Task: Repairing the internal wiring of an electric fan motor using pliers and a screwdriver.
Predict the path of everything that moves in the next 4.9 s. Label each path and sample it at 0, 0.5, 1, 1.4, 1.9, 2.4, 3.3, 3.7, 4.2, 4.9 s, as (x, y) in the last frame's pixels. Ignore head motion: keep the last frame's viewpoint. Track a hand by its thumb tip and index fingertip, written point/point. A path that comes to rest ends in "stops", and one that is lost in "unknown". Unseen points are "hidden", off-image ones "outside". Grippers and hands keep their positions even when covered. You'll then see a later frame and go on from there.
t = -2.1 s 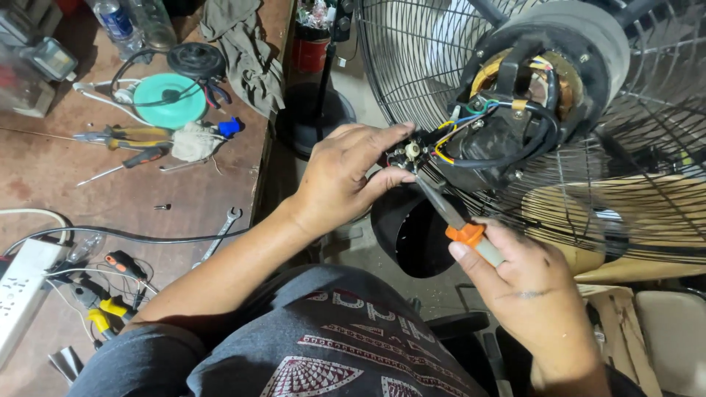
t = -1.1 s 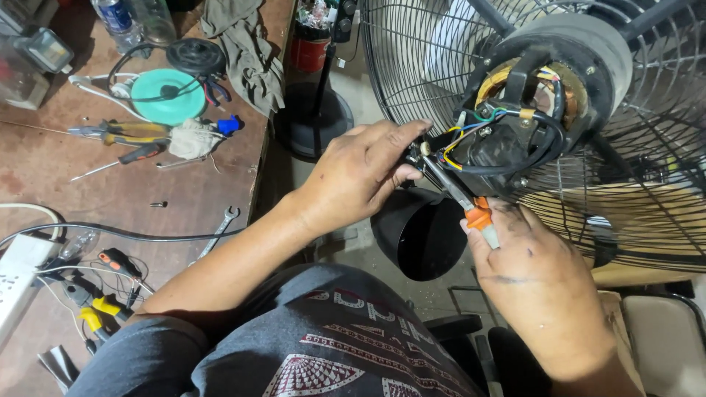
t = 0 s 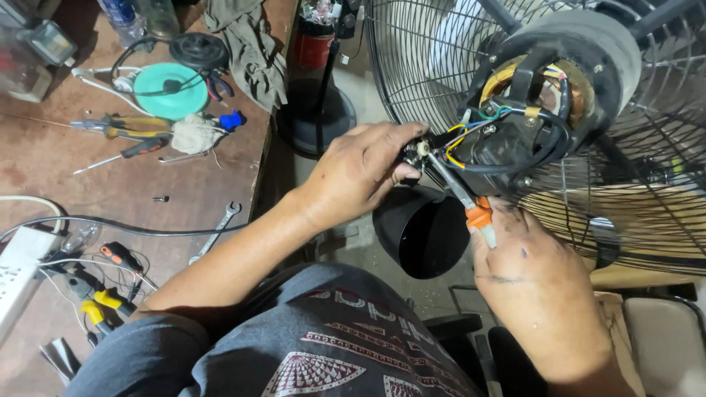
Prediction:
orange and grey needle-nose pliers: (474, 210) (469, 213) (468, 212) (461, 214) (464, 211) (462, 212) (467, 215) (467, 216) stops
left hand: (418, 172)/(419, 126) (422, 175)/(420, 129) (416, 176)/(416, 133) (414, 177)/(409, 135) (412, 175)/(408, 136) (415, 176)/(408, 137) (422, 175)/(417, 140) stops
right hand: (482, 235)/(490, 202) (478, 233)/(489, 219) (476, 231)/(484, 214) (470, 226)/(480, 220) (479, 234)/(483, 201) (471, 228)/(483, 223) (468, 235)/(485, 225) (467, 238)/(484, 223) (468, 242)/(483, 235) (472, 244)/(482, 227)

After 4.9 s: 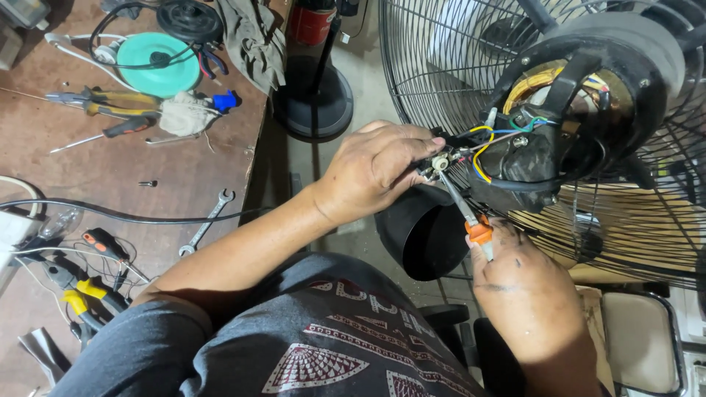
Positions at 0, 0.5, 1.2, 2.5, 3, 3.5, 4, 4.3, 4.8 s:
orange and grey needle-nose pliers: (477, 227) (491, 233) (468, 240) hidden hidden hidden hidden hidden hidden
black and white rotary fan switch with wires: (438, 163) (438, 163) (440, 169) (443, 159) (449, 179) (444, 175) (443, 177) (450, 182) (449, 183)
left hand: (427, 167)/(437, 143) (435, 187)/(426, 145) (433, 179)/(431, 153) (436, 186)/(451, 135) (455, 207)/(439, 156) (455, 206)/(431, 159) (450, 212)/(429, 160) (460, 219)/(425, 162) (454, 215)/(432, 161)
right hand: (479, 251)/(490, 233) (481, 254)/(493, 239) (459, 261)/(450, 251) (426, 185)/(438, 146) (421, 183)/(422, 158) (418, 196)/(429, 172) (433, 195)/(417, 164) (440, 204)/(411, 174) (436, 195)/(418, 167)

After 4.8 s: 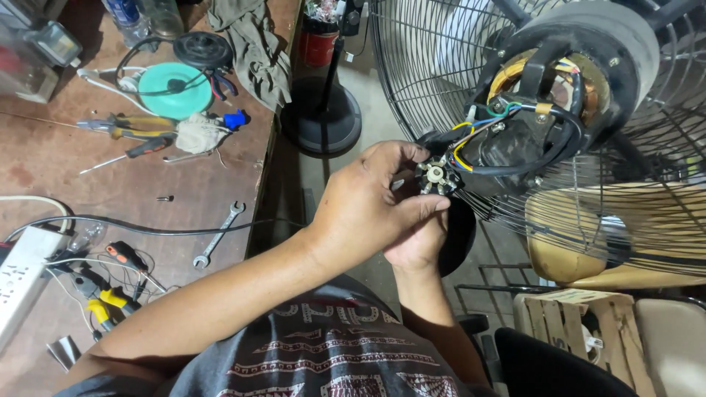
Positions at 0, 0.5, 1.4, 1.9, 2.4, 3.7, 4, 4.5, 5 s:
left hand: (442, 206)/(418, 156) (447, 202)/(422, 155) (443, 211)/(427, 163) (438, 211)/(428, 162) (439, 203)/(433, 155) (436, 207)/(434, 158) stops
right hand: (432, 194)/(413, 167) (433, 198)/(415, 171) (427, 192)/(421, 169) (432, 197)/(422, 165) (431, 197)/(425, 173) (433, 200)/(427, 170) (441, 200)/(433, 172) (432, 195)/(433, 174) (430, 196)/(427, 184)

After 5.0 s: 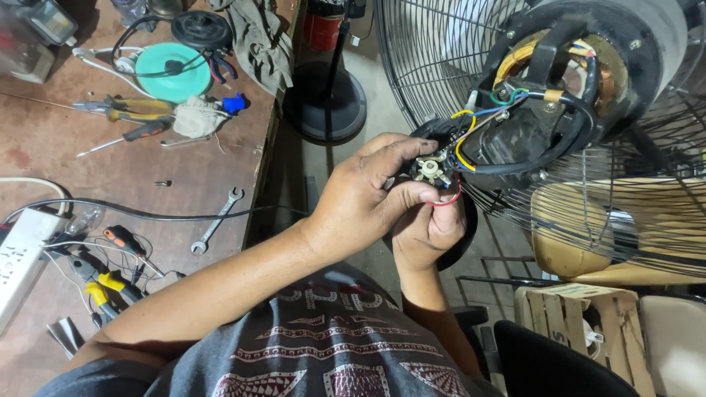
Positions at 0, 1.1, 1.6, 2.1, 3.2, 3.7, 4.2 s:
right hand: (430, 183)/(427, 169) (442, 188)/(431, 170) (433, 184)/(428, 169) (433, 187)/(425, 171) (430, 187)/(430, 145) (403, 203)/(397, 185) (387, 231)/(373, 221)

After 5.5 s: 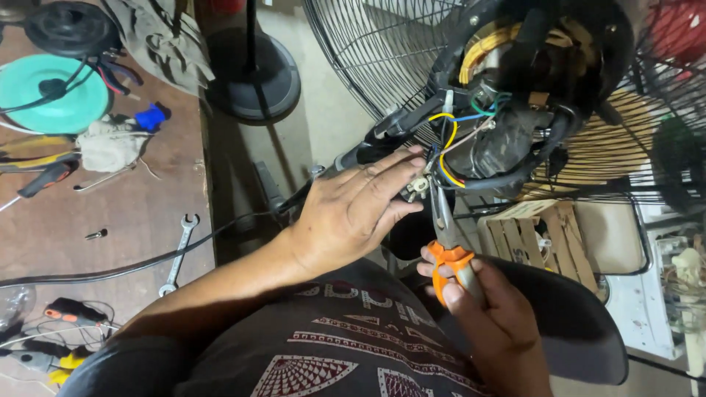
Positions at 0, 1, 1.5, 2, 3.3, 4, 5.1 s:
orange and grey needle-nose pliers: (450, 251) (452, 244) (451, 242) (448, 241) (440, 267) (415, 242) (465, 199)
black and white rotary fan switch with wires: (417, 185) (409, 179) (410, 178) (409, 176) (415, 163) (407, 158) (405, 136)
left hand: (424, 206)/(414, 161) (418, 202)/(409, 152) (419, 201)/(407, 150) (417, 195)/(410, 151) (406, 187)/(413, 134) (366, 215)/(356, 166) (398, 159)/(432, 104)
right hand: (446, 289)/(436, 261) (447, 271)/(445, 259) (443, 264)/(452, 249) (438, 263)/(450, 248) (452, 291)/(423, 276) (425, 275)/(406, 248) (473, 223)/(456, 209)

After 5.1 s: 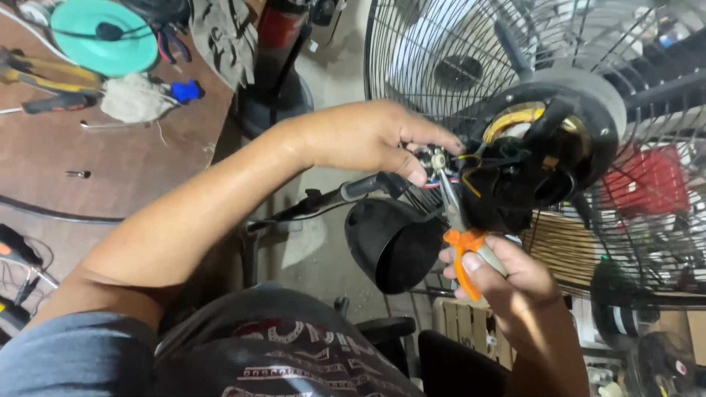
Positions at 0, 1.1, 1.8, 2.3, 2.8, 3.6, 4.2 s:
orange and grey needle-nose pliers: (463, 236) (468, 237) (409, 283) (441, 255) (450, 252) (460, 236) (463, 236)
left hand: (423, 180)/(461, 147) (433, 179)/(461, 150) (426, 176)/(451, 157) (422, 193)/(449, 148) (423, 195)/(452, 148) (422, 186)/(442, 144) (425, 181)/(445, 146)
right hand: (467, 256)/(450, 246) (468, 262)/(451, 257) (424, 307)/(404, 284) (446, 282)/(429, 257) (453, 274)/(438, 253) (458, 257)/(447, 261) (461, 254)/(454, 247)

